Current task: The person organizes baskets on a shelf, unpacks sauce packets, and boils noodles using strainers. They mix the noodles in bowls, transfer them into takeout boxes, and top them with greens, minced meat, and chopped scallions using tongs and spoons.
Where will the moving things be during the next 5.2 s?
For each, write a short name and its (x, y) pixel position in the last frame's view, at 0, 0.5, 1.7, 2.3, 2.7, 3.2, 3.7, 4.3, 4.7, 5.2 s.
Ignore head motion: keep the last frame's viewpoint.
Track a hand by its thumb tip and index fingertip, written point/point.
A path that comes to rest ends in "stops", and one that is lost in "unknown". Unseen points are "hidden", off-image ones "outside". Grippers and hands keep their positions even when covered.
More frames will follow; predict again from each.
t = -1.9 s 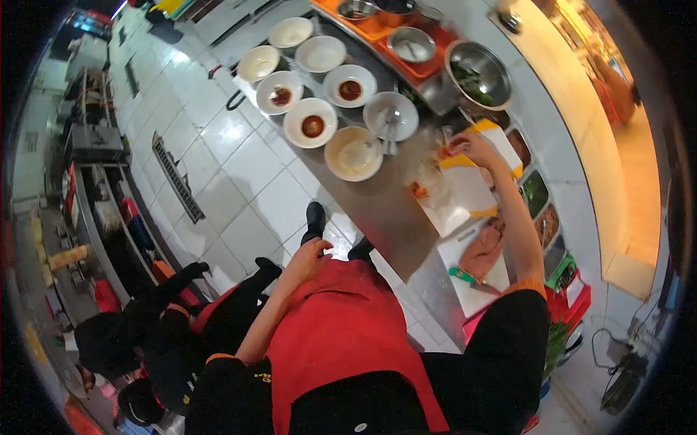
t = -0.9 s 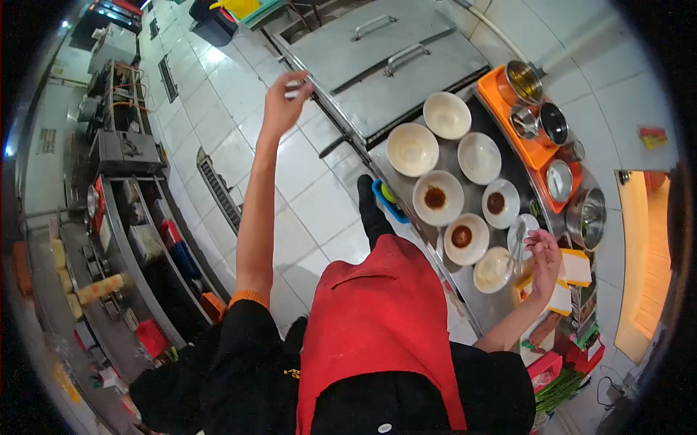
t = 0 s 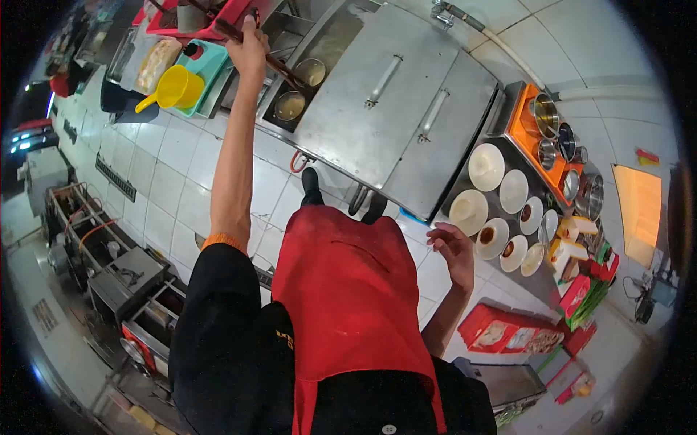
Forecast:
long-handled metal noodle strainer: (309, 73) (255, 57) (309, 31) (301, 39) (290, 47) (298, 42) (308, 61) (547, 215) (555, 228) (569, 230)
long-handled metal noodle strainer: (289, 107) (254, 92) (306, 67) (298, 74) (292, 73) (293, 79) (293, 103) (313, 96) (335, 77) (429, 69)
left hand: (250, 14)/(253, 34) (210, 30)/(220, 57) (245, 135)/(233, 119) (289, 79)/(305, 84) (321, 77)/(327, 85) (293, 93)/(293, 99) (293, 107)/(289, 114) (296, 111)/(294, 117) (309, 107)/(305, 113) (391, 115)/(379, 111)
right hand: (436, 239)/(437, 223) (345, 189)/(342, 185) (313, 50)/(313, 53) (308, 63)/(300, 65) (303, 80)/(300, 85) (317, 64)/(325, 67) (322, 85)/(328, 94) (509, 227)/(501, 231) (523, 228)/(520, 232) (534, 233)/(529, 234)

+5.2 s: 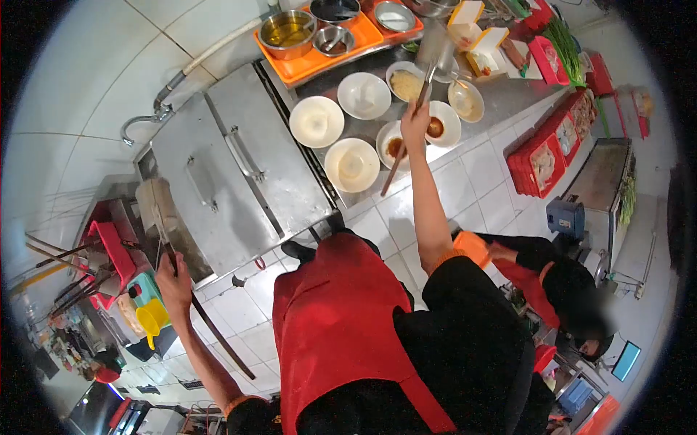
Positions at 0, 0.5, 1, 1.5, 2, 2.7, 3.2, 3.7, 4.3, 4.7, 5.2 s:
long-handled metal noodle strainer: (436, 47) (433, 61) (421, 72) (437, 66) (311, 89) (120, 272) (116, 295) (111, 288) (108, 283) stops
long-handled metal noodle strainer: (156, 204) (318, 80) (373, 80) (393, 45) (207, 152) (122, 324) (110, 277) (105, 289) stops
left hand: (177, 252)/(175, 255) (317, 141)/(310, 138) (366, 127)/(360, 121) (377, 100)/(373, 96) (153, 201)/(152, 217) (106, 363)/(111, 368) (75, 294)/(77, 291) (72, 342)/(71, 336) (126, 345)/(126, 341) (132, 297)/(132, 292) (207, 279)/(208, 273)
right hand: (413, 97)/(414, 103) (441, 81)/(440, 92) (443, 107)/(443, 120) (459, 116)/(454, 126) (338, 151)/(330, 163) (108, 336)/(110, 333) (107, 352)/(109, 349) (77, 329)/(79, 328) (132, 345)/(134, 343) (257, 286)/(269, 281) (174, 181)/(182, 174)

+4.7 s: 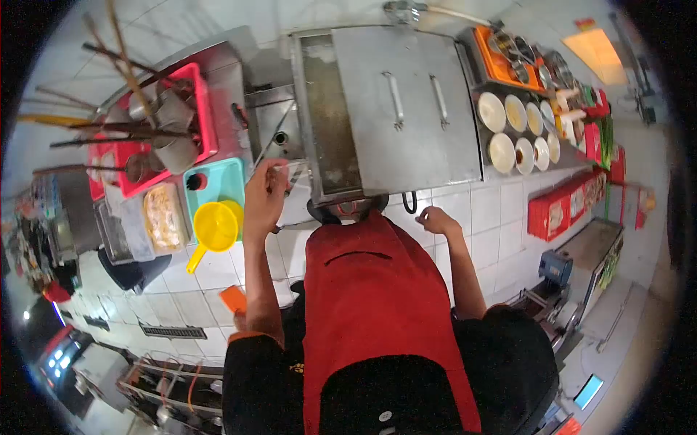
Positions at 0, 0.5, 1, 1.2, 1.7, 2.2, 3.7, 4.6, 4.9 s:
white ceramic bowl: (534, 119) (534, 119) (534, 119) (534, 119) (534, 119) (534, 119) (534, 119) (527, 117) (553, 118)
metal fork: hidden hidden hidden hidden hidden hidden (565, 128) (558, 118) (581, 119)
curved chrome faucet spout: (399, 11) (399, 11) (392, 4) outside outside stops
left hand: (285, 168)/(285, 161) (433, 183)/(429, 178) (365, 240)/(360, 238) (358, 241)/(354, 239) (336, 288)/(335, 289) (327, 286)/(327, 287) (531, 111)/(531, 106) (531, 104)/(521, 97) (557, 110)/(545, 109)
right hand: (415, 218)/(422, 216) (431, 80)/(428, 80) (385, 0)/(384, 11) outside (406, 7)/(412, 10) (403, 24)/(397, 15) (554, 204)/(551, 202) (556, 121)/(556, 118) (580, 121)/(579, 116)

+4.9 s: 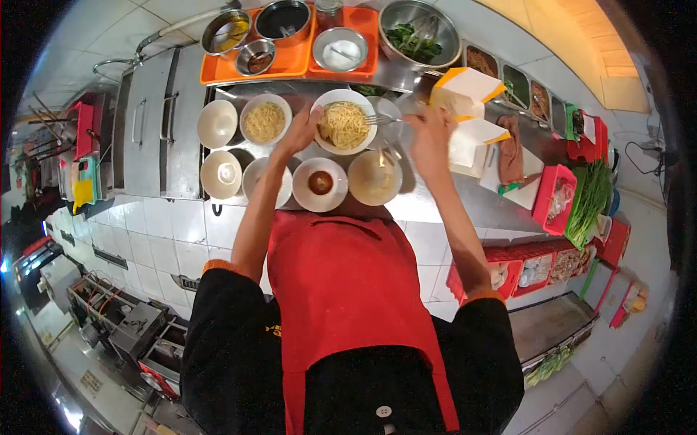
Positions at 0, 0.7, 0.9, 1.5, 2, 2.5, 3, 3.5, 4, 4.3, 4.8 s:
white ceramic bowl: (344, 122) (392, 123) (387, 122) (397, 123) (416, 134) (419, 140) (432, 143) (444, 150) (439, 151) (456, 163) (467, 170)
metal fork: (387, 120) (414, 116) (425, 118) (443, 123) (444, 136) (449, 145) (472, 155) (484, 167) (480, 169) (482, 172) (499, 183)
left hand: (322, 105)/(319, 106) (359, 103)/(368, 105) (354, 100)/(370, 106) (366, 98)/(380, 101) (390, 108)/(391, 107) (395, 112)/(396, 113) (417, 113)/(418, 117) (425, 115)/(435, 127) (423, 117)/(435, 125) (446, 129)/(447, 135) (459, 133)/(456, 138)
right hand: (413, 129)/(405, 115) (430, 107)/(432, 108) (428, 115)/(432, 118) (456, 121)/(457, 121) (440, 135)/(451, 127) (444, 142)/(456, 136) (473, 152)/(490, 152) (484, 165)/(495, 164) (484, 168)/(498, 172) (476, 166)/(491, 169) (495, 176)/(510, 183)

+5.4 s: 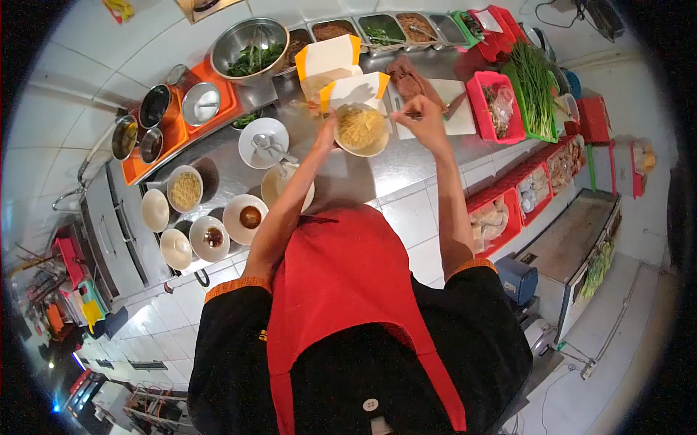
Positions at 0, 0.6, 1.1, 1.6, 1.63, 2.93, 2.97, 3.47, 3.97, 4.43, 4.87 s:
white ceramic bowl: (362, 129) (362, 122) (366, 116) (363, 114) (364, 113) (220, 169) (219, 171) stops
metal fork: (387, 115) (397, 119) (394, 119) (391, 105) (390, 107) (380, 108) (367, 114) (291, 142) (266, 140) (270, 148) (270, 148)
left hand: (331, 103)/(347, 109) (334, 99)/(350, 108) (338, 90)/(348, 101) (331, 91)/(343, 95) (338, 89)/(345, 93) (202, 179)/(208, 178) (203, 179)/(208, 178) (199, 196)/(205, 202) (197, 198)/(196, 197) (197, 195)/(193, 195) (173, 214)/(174, 210)
right hand: (395, 116)/(411, 111) (401, 115)/(417, 111) (400, 115)/(416, 114) (397, 102)/(414, 103) (397, 102)/(413, 102) (371, 106)/(378, 109) (356, 110)/(363, 113) (285, 150)/(290, 139) (241, 144)/(243, 140) (170, 138)/(170, 135) (125, 138)/(125, 134)

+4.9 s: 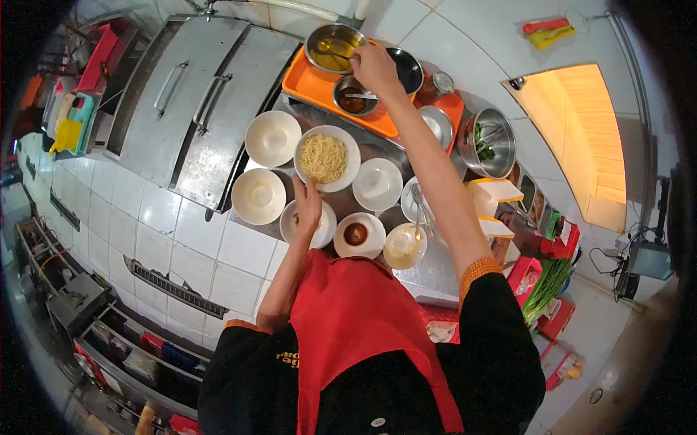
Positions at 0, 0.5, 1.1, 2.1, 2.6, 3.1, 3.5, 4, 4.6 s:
white ceramic bowl: (327, 158) (304, 128) (309, 90) (282, 116) (361, 161) (385, 158) (384, 156) (384, 155) (371, 152)
small metal oil ladle: (339, 53) (358, 43) (337, 54) stops
small metal seasoning spoon: (428, 130) (428, 130) (428, 130) (428, 130) (426, 134) (420, 148) (426, 139) (427, 150) (429, 134)
left hand: (307, 176)/(304, 166) (272, 137)/(277, 131) (273, 91)/(290, 95) (251, 125)/(263, 120) (336, 153)/(340, 157) (364, 145)/(366, 154) (362, 144)/(365, 149) (360, 143)/(362, 153) (341, 143)/(347, 149)
right hand: (352, 57)/(354, 51) (372, 34)/(373, 36) (381, 40)/(382, 39) (391, 81)/(393, 81) (435, 138)/(434, 133) (436, 150)/(435, 141) (438, 146)/(435, 141) (436, 150)/(435, 143) (393, 154)/(394, 143)

